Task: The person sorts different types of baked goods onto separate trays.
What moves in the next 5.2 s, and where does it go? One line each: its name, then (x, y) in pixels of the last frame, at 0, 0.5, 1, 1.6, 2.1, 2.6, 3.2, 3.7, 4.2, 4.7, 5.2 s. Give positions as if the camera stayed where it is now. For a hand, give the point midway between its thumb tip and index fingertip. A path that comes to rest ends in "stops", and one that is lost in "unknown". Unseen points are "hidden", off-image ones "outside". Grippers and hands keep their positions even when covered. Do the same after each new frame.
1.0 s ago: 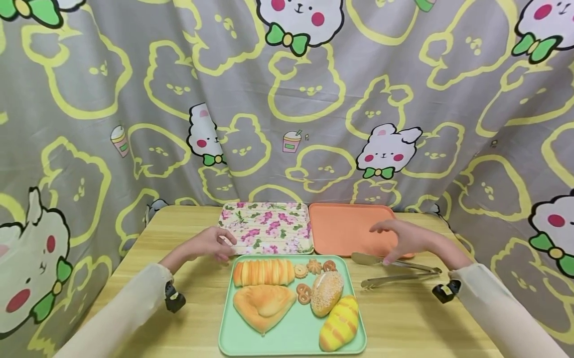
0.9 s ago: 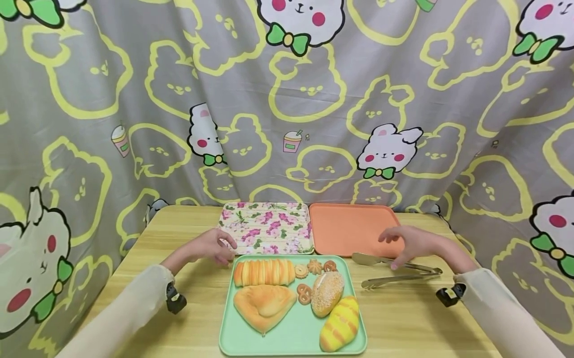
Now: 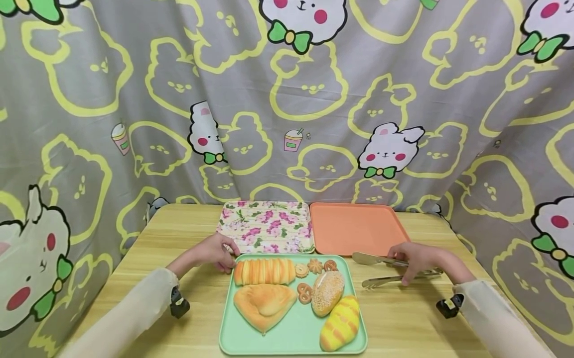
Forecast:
metal tongs: (396, 271) (389, 259) (359, 242) (335, 244) (333, 250) (332, 251) (330, 251) (331, 252) stops
right hand: (399, 277) (395, 268) (364, 252) (335, 252) (333, 255) (330, 258) (328, 257) (329, 258) (333, 255) (329, 257) (333, 254)

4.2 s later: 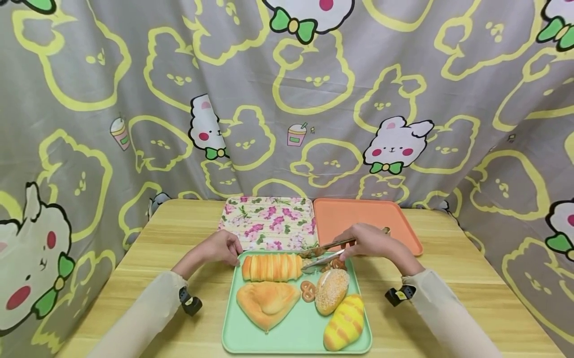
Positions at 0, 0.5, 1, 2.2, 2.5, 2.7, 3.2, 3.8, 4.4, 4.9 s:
metal tongs: (338, 249) (336, 251) (338, 248) (335, 205) (331, 201) (330, 200) (329, 201) (332, 204) (347, 227) (353, 241)
round pale cookie: (308, 265) (306, 264) (308, 259) (304, 200) (302, 196) (301, 196) (298, 209) stops
right hand: (337, 253) (333, 255) (338, 252) (330, 208) (326, 204) (324, 203) (324, 205) (327, 206) (342, 232) (354, 244)

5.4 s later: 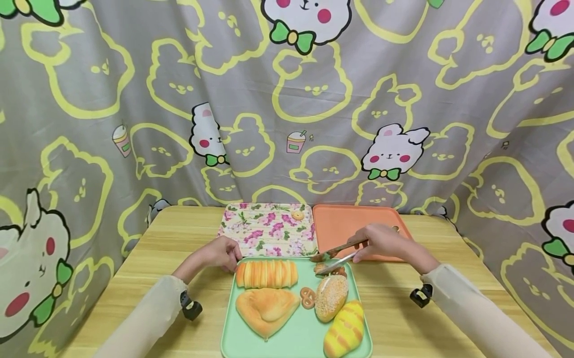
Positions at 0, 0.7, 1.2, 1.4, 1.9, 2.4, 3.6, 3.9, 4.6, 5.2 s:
metal tongs: (352, 250) (342, 252) (340, 252) (338, 251) (338, 245) (335, 226) (309, 208) (308, 210) (307, 210) (333, 218)
flower-shaped cookie: (320, 267) (313, 267) (311, 264) (309, 262) (307, 252) (303, 226) (285, 207) (284, 209) (281, 216) (281, 216)
right hand: (351, 253) (341, 259) (338, 258) (336, 256) (338, 249) (334, 230) (312, 216) (307, 212) (304, 215) (331, 222)

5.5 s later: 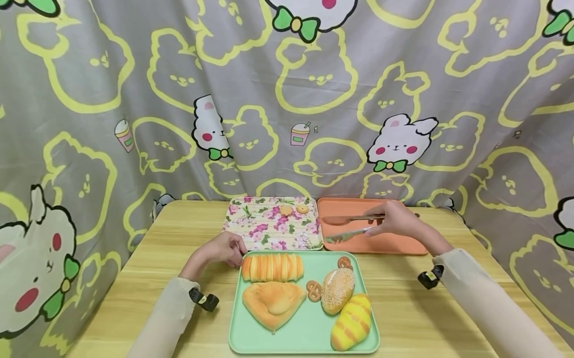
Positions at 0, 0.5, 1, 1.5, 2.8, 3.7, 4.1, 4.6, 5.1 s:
metal tongs: (364, 225) (378, 240) (374, 242) (372, 246) (360, 244) (346, 226) (340, 212) stops
dark brown pretzel cookie: (344, 263) (344, 263) (344, 263) (343, 262) (329, 258) (316, 236) (309, 219) stops
right hand: (365, 228) (380, 245) (376, 247) (374, 248) (359, 247) (348, 228) (338, 217) (336, 215) (339, 219)

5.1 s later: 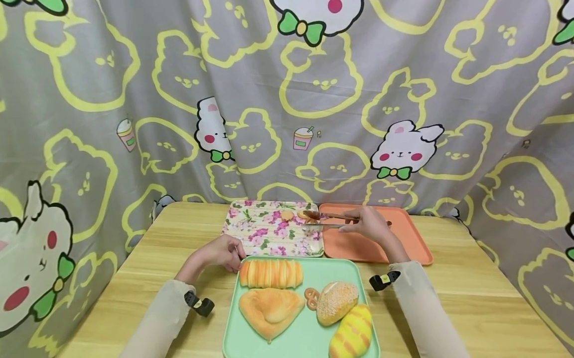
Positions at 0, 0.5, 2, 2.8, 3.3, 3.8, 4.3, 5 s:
metal tongs: (340, 222) (342, 225) (339, 250) (330, 261) (329, 262) (332, 260) (333, 256) (340, 259)
brown pretzel cookie: (312, 297) (312, 297) (312, 297) (312, 297) (311, 296) (314, 289) (316, 280) (315, 279)
right hand: (341, 226) (340, 229) (344, 252) (335, 260) (334, 259) (338, 259) (341, 254) (347, 258)

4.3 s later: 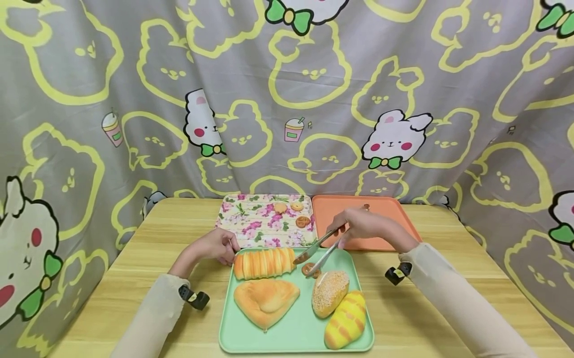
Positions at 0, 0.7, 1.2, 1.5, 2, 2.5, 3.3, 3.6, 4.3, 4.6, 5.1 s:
metal tongs: (326, 246) (333, 249) (332, 248) (334, 243) (340, 234) (340, 212) (331, 203) (331, 206) (323, 218) (324, 218) (329, 211)
brown pretzel cookie: (310, 270) (309, 268) (308, 268) (309, 263) (310, 246) (306, 217) (294, 233) (294, 233) (290, 231) stops
right hand: (334, 243) (340, 247) (339, 248) (340, 243) (344, 234) (344, 215) (332, 205) (330, 207) (324, 222) (324, 220) (331, 219)

